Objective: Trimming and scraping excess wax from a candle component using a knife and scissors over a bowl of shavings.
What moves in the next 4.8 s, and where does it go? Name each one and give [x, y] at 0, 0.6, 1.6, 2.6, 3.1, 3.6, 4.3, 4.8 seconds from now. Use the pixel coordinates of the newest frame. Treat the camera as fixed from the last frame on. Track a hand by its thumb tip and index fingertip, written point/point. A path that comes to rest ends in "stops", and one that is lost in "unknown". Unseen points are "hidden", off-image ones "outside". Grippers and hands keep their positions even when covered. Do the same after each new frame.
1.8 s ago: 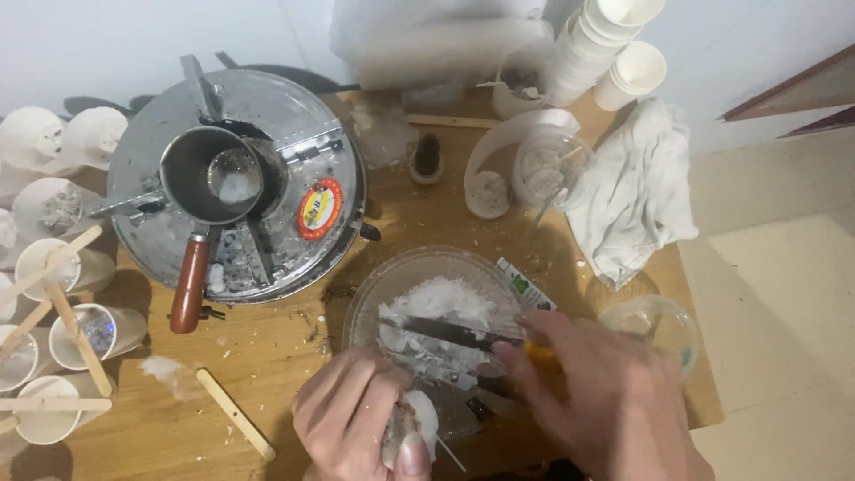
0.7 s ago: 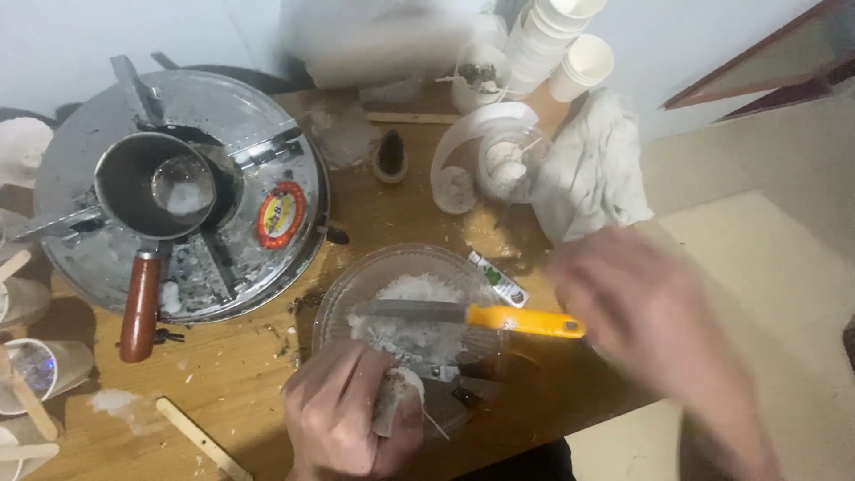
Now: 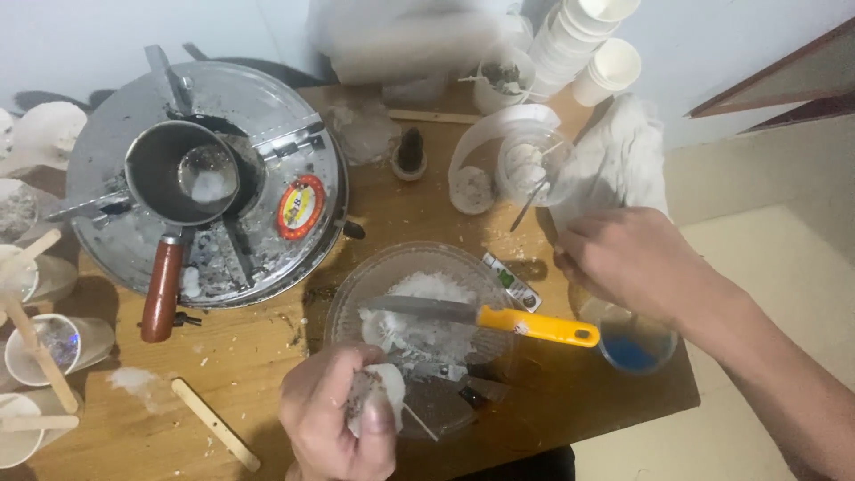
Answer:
knife with yellow handle: [478, 315] [442, 317] [530, 306] [550, 337] [579, 307] [452, 323] [429, 348] [421, 349]
small white wax candle with wick: [377, 398] [327, 365] [373, 331] [381, 303] [402, 301] [422, 300] [402, 326] [401, 328]
left hand: [377, 397]/[384, 375] [329, 348]/[342, 341] [381, 348]/[393, 284] [357, 321]/[390, 272] [366, 300]/[412, 286] [399, 317]/[420, 291] [392, 357]/[414, 392] [390, 363]/[413, 373]
right hand: [565, 260]/[583, 263] [450, 342]/[469, 336] [552, 345]/[575, 303] [590, 365]/[588, 316] [579, 355]/[562, 340] [471, 345]/[460, 259] [446, 370]/[437, 290] [437, 374]/[431, 298]

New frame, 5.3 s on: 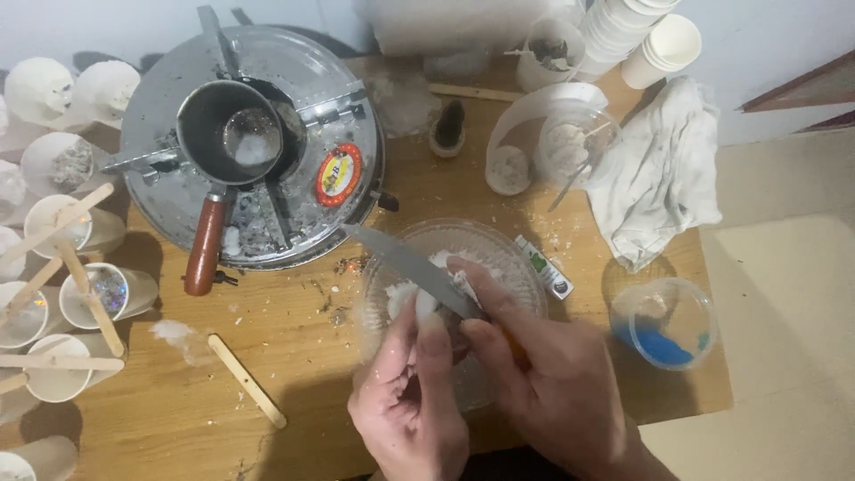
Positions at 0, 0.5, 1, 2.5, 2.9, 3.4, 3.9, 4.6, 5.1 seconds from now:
knife with yellow handle: [462, 305] [457, 337] [459, 328] [463, 333] [466, 311] [461, 332] [459, 298] [465, 302] [481, 339]
left hand: [427, 327]/[423, 292] [412, 334]/[443, 314] [416, 334]/[406, 298] [425, 337]/[418, 309] [432, 330]/[425, 302] [426, 340]/[421, 314] [442, 327]/[418, 309] [457, 332]/[424, 315] [451, 332]/[416, 311]
right hand: [475, 331]/[467, 266] [477, 363]/[471, 278] [473, 351]/[465, 280] [493, 359]/[478, 281] [498, 337]/[466, 274] [489, 358]/[470, 278] [490, 331]/[458, 269] [487, 334]/[468, 268] [511, 363]/[484, 276]

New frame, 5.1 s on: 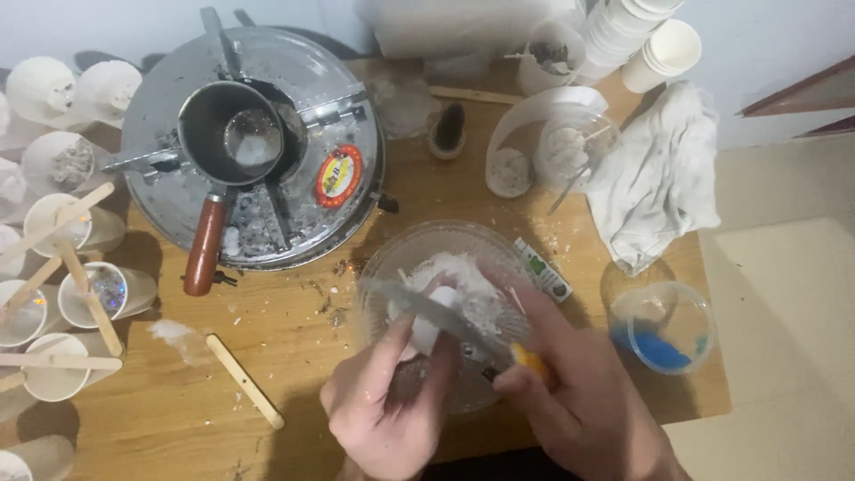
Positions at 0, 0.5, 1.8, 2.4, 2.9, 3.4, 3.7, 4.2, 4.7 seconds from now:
knife with yellow handle: [478, 342] [500, 322] [472, 206] [465, 219] [460, 221] [472, 204] [456, 216] [475, 204] [456, 227]
small white wax candle with wick: [433, 321] [448, 318] [441, 238] [444, 251] [447, 248] [448, 242] [441, 245] [448, 242] [444, 249]
left hand: [449, 334]/[414, 313] [467, 321]/[438, 305] [407, 170]/[445, 202] [402, 190]/[443, 205] [414, 193]/[441, 218] [400, 187]/[459, 190] [404, 188]/[443, 214] [400, 191]/[457, 199] [412, 184]/[435, 220]
right hand: [508, 366]/[482, 278] [520, 332]/[513, 351] [494, 223]/[467, 186] [492, 233]/[461, 200] [488, 232]/[448, 194] [496, 221]/[469, 190] [484, 230]/[449, 197] [499, 216]/[469, 192] [481, 238]/[445, 193]

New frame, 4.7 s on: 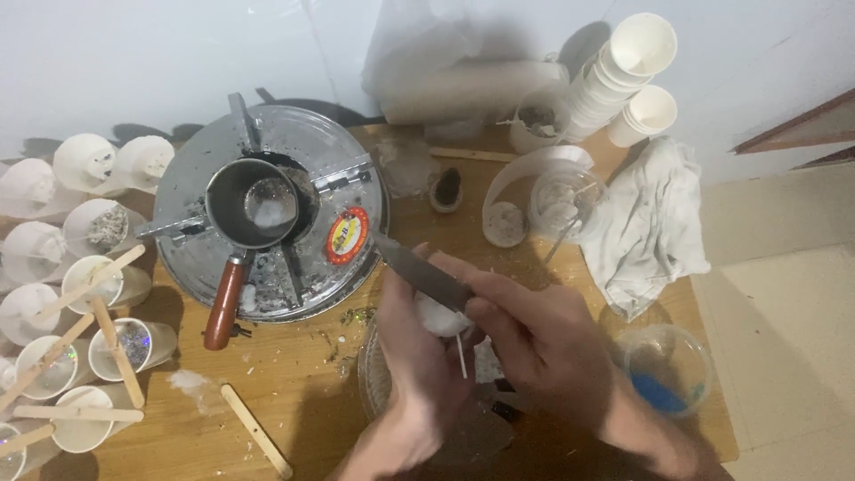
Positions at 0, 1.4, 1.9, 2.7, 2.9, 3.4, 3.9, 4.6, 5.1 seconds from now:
knife with yellow handle: [453, 295] [472, 280] [458, 300] [461, 295] [457, 300] [474, 283] [454, 302] [460, 292] [448, 317]
small white wax candle with wick: [444, 310] [450, 312] [451, 318] [446, 319] [446, 321] [450, 317] [441, 325] [442, 326] [442, 336]
left hand: [414, 250]/[435, 284] [409, 261]/[448, 274] [417, 253]/[436, 294] [407, 265]/[438, 292] [418, 255]/[438, 296] [415, 273]/[443, 264] [406, 264]/[426, 299] [395, 279]/[438, 285] [422, 263]/[455, 300]
right hand: [475, 307]/[443, 263] [495, 297]/[466, 256] [480, 309]/[445, 264] [486, 311]/[450, 269] [485, 313]/[451, 271] [499, 301]/[471, 264] [479, 319]/[444, 272] [488, 311]/[460, 269] [475, 326]/[441, 290]

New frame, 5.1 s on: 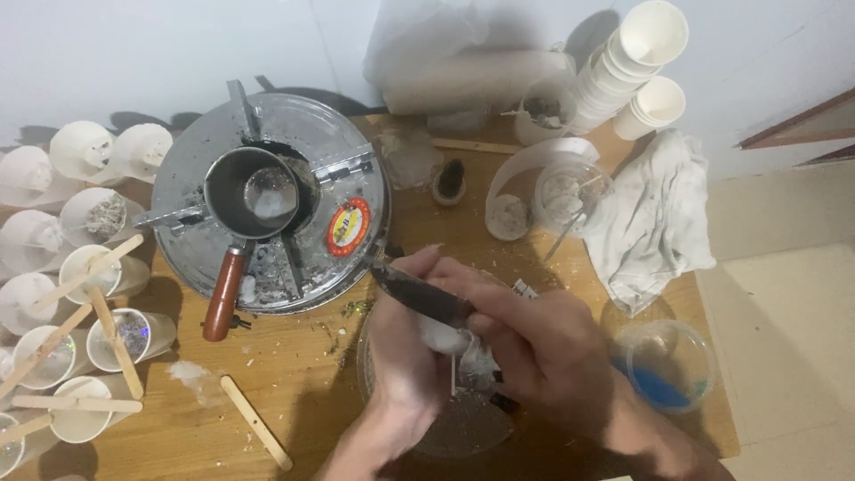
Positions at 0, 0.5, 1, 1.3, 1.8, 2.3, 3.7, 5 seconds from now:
knife with yellow handle: [452, 310] [469, 290] [455, 305] [456, 309] [457, 312] [467, 291] [454, 288] [478, 290]
small white wax candle with wick: [445, 330] [447, 319] [445, 327] [449, 331] [453, 331] [447, 316] [442, 314] [459, 320]
left hand: [424, 255]/[458, 293] [413, 278]/[445, 280] [411, 260]/[432, 300] [430, 254]/[453, 304] [441, 252]/[481, 294] [410, 269]/[444, 288] [405, 264]/[435, 290] [428, 245]/[464, 287]
right hand: [479, 320]/[443, 283] [507, 298]/[473, 261] [481, 319]/[447, 273] [481, 322]/[454, 288] [484, 316]/[449, 299] [505, 299]/[471, 264] [485, 305]/[450, 266] [505, 294]/[463, 274]

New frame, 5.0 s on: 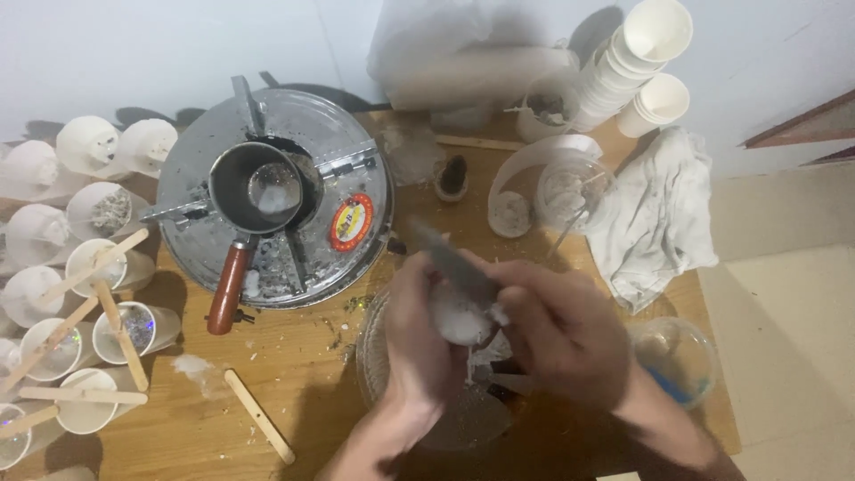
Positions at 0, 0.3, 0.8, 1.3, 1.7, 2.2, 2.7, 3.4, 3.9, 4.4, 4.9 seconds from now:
knife with yellow handle: [478, 286] [508, 263] [474, 299] [472, 330] [474, 344] [511, 336] [513, 349] [470, 387] [483, 352] [475, 349] [461, 358]
small white wax candle with wick: [460, 315] [469, 300] [447, 326] [423, 349] [429, 366] [433, 377] [460, 379] [435, 352] [442, 350] stops
left hand: [429, 241]/[464, 283] [433, 227]/[490, 265] [441, 324]/[447, 278] [415, 364]/[425, 336] [444, 363]/[417, 354] [468, 378]/[415, 364] [467, 411]/[448, 376] [418, 361]/[421, 353] [444, 360]/[436, 347] [456, 363]/[436, 344] [450, 359]/[430, 346]
right hand: [505, 289]/[464, 270] [539, 270]/[492, 261] [504, 323]/[457, 309] [485, 350]/[486, 371] [495, 354]/[477, 332] [487, 370]/[487, 319] [487, 383]/[477, 359] [485, 404]/[493, 390] [492, 383]/[515, 398] [484, 370]/[509, 385] [470, 380]/[496, 395]

